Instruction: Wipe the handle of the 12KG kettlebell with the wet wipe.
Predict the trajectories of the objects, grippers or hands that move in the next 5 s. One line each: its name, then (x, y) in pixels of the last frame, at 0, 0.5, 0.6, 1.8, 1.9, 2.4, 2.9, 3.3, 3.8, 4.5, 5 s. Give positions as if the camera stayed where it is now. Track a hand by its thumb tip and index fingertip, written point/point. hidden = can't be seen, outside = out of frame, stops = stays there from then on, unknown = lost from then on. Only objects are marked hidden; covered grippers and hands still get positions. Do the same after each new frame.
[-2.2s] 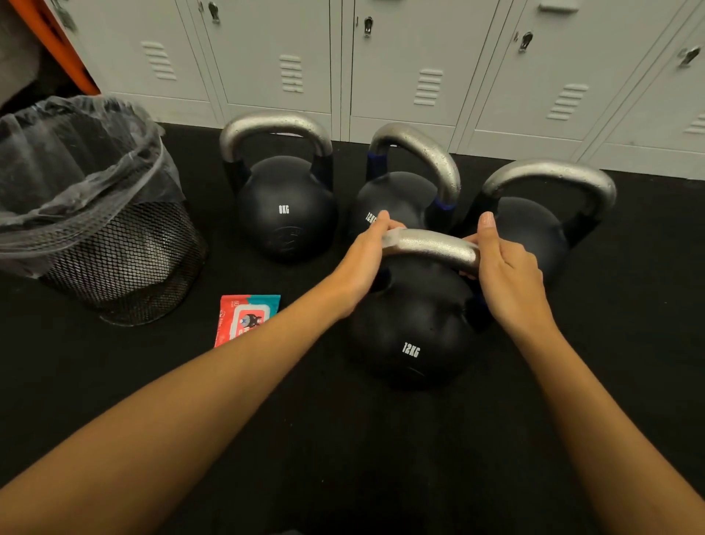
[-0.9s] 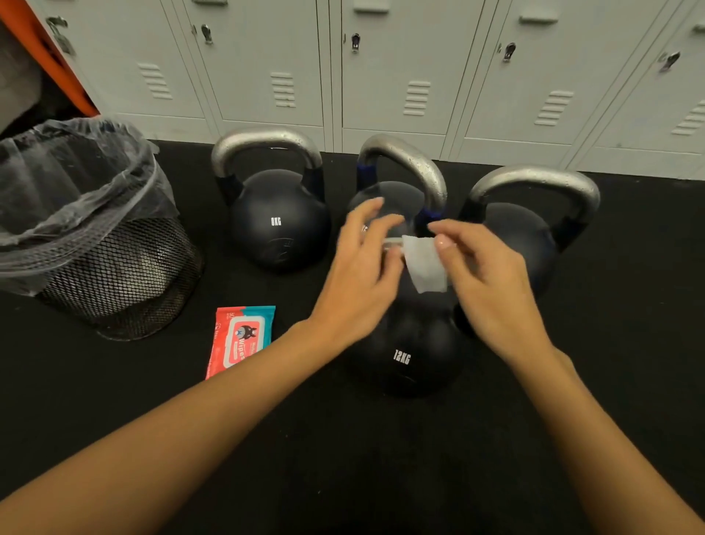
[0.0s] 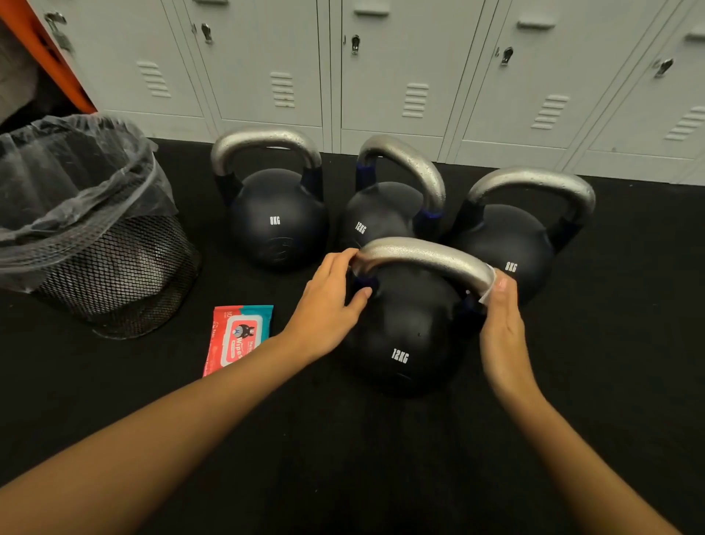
white wet wipe: (488, 289) (466, 294) (463, 294) (478, 322) (479, 318) (480, 320) (487, 301) (476, 308) (479, 312) (481, 306) (461, 307)
left hand: (371, 287)/(361, 245) (371, 286)/(361, 244) (370, 285)/(361, 245) (370, 283)/(362, 243) (373, 285)/(363, 243) (373, 285)/(362, 242) (457, 287)/(454, 261) (472, 262)/(474, 264) (478, 291)/(478, 284) (443, 269)/(445, 266) (476, 332)/(472, 305)
right hand: (498, 277)/(468, 265) (450, 242)/(446, 267) (467, 260)/(454, 268) (499, 307)/(471, 291) (489, 321)/(493, 291) (473, 325)/(496, 292) (495, 291)/(501, 275) (474, 302)/(473, 278) (481, 303)/(485, 284) (502, 311)/(515, 286) (481, 312)/(468, 286)

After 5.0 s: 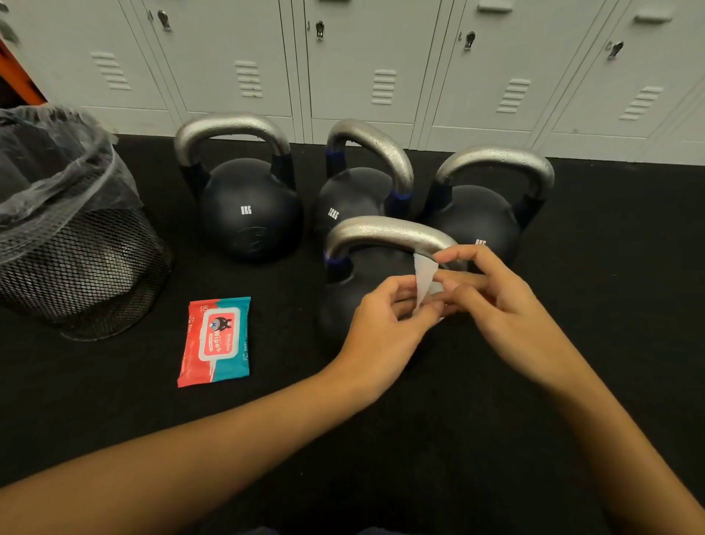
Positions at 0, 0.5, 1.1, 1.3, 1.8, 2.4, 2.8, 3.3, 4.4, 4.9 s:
white wet wipe: (426, 278) (419, 258) (422, 268) (426, 270) (423, 271) (424, 271) (423, 272) (460, 317) (427, 276) (458, 302)
left hand: (442, 301)/(437, 276) (420, 261)/(428, 279) (461, 313)/(435, 264) (468, 311)/(437, 265) (469, 311)/(441, 265) (480, 324)/(445, 263) (446, 301)/(444, 270) (452, 310)/(463, 306) (344, 263)/(359, 207) (345, 267)/(358, 208)
right hand: (445, 281)/(431, 256) (478, 237)/(458, 228) (494, 228)/(453, 230) (492, 237)/(451, 235) (495, 240)/(454, 237) (494, 242)/(454, 237) (492, 244)/(454, 238) (499, 244)/(464, 239) (489, 237)/(425, 251) (465, 312)/(457, 288)

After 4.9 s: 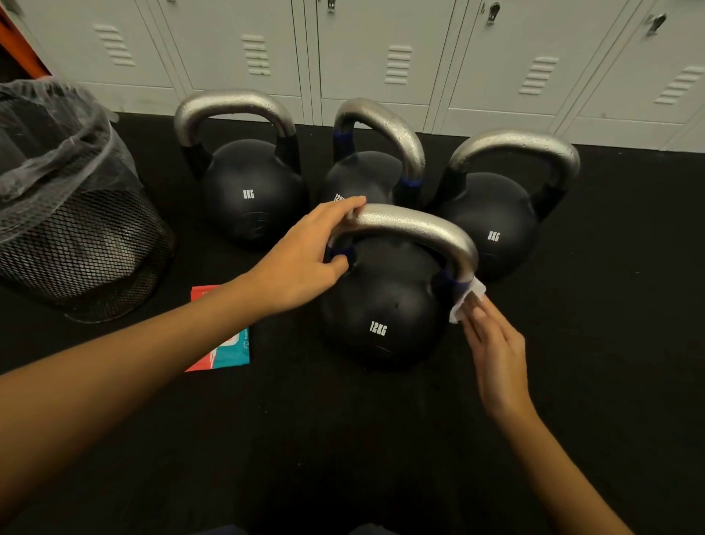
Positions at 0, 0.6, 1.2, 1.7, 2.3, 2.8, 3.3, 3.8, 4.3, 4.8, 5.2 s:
white wet wipe: (467, 298) (424, 208) (335, 273) (358, 255) (343, 258) (350, 256) (350, 256) (344, 248) (332, 238) (347, 217) (346, 216)
left hand: (348, 258)/(363, 195) (336, 242)/(363, 195) (303, 230)/(329, 206) (311, 250)/(337, 217) (314, 249)/(336, 216) (312, 245)/(338, 218) (299, 247)/(338, 219) (296, 227)/(323, 207) (295, 210)/(315, 187) (332, 204)/(341, 184) (340, 236)/(360, 208)
right hand: (474, 309)/(466, 284) (435, 210)/(411, 208) (351, 277)/(335, 256) (359, 250)/(342, 244) (326, 279)/(347, 229) (318, 257)/(335, 226) (311, 265)/(331, 231) (348, 260)/(339, 239) (346, 235)/(320, 224) (354, 195)/(348, 169) (365, 211)/(358, 199)

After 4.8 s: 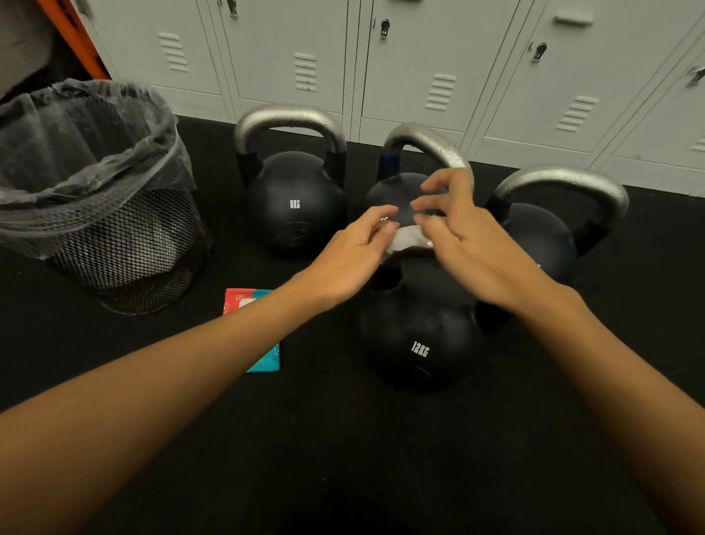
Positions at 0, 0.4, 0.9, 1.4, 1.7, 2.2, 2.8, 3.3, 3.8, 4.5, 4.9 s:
white wet wipe: (408, 237) (405, 236) (402, 235) (408, 235) (381, 268) (386, 264) (418, 255) (453, 246) (429, 266) (404, 228) (511, 281)
left hand: (393, 223)/(399, 204) (397, 255)/(416, 230) (399, 219)/(416, 245) (401, 215)/(422, 228) (374, 254)/(389, 255) (376, 255)/(371, 247) (447, 205)/(446, 239) (426, 212)/(439, 209) (375, 257)/(388, 247) (386, 272)/(388, 245) (386, 273)/(389, 246)
right hand: (422, 217)/(419, 193) (427, 233)/(419, 221) (442, 226)/(431, 226) (455, 232)/(440, 223) (455, 234)/(444, 225) (457, 233)/(447, 224) (504, 205)/(480, 203) (453, 226)/(440, 215) (417, 217)/(422, 240) (419, 235)/(412, 226) (515, 267)/(510, 246)

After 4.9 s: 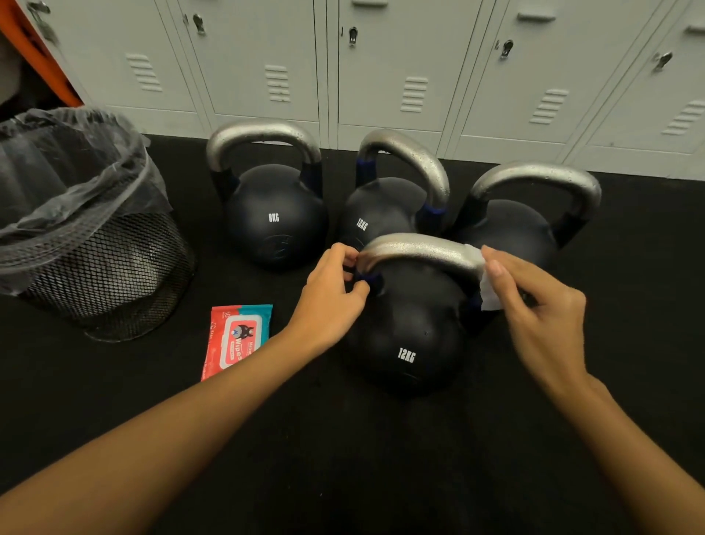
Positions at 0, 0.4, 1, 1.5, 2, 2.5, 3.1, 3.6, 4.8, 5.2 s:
white wet wipe: (488, 282) (411, 249) (499, 292) (420, 243) (479, 275) (481, 264) (485, 271) (434, 254) (422, 270) (429, 272)
right hand: (490, 268)/(484, 247) (424, 268)/(414, 242) (512, 294)/(500, 272) (439, 262)/(431, 231) (491, 264)/(496, 254) (506, 242)/(467, 246) (500, 257)/(470, 253) (440, 226)/(442, 243) (397, 226)/(408, 282) (415, 225)/(426, 264)

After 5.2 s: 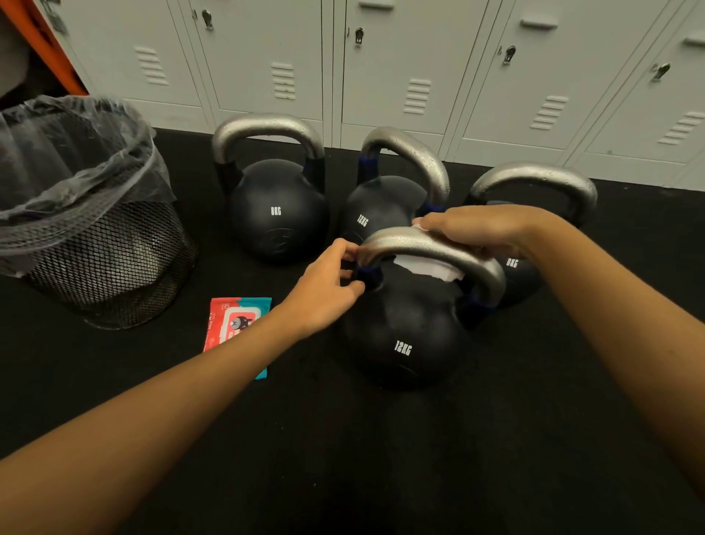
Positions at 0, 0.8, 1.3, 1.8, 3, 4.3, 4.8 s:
white wet wipe: (427, 266) (432, 267) (463, 251) (360, 240) (356, 263) (479, 324) (500, 294)
left hand: (365, 282)/(370, 251) (359, 281)/(370, 253) (361, 283)/(369, 252) (329, 288)/(338, 254) (342, 301)/(345, 273) (365, 290)/(362, 233) (362, 269)/(370, 238)
right hand: (414, 220)/(424, 258) (401, 213)/(406, 264) (472, 253)/(448, 235) (361, 225)/(373, 229) (355, 260)/(355, 245) (490, 314)/(490, 290) (505, 281)/(478, 273)

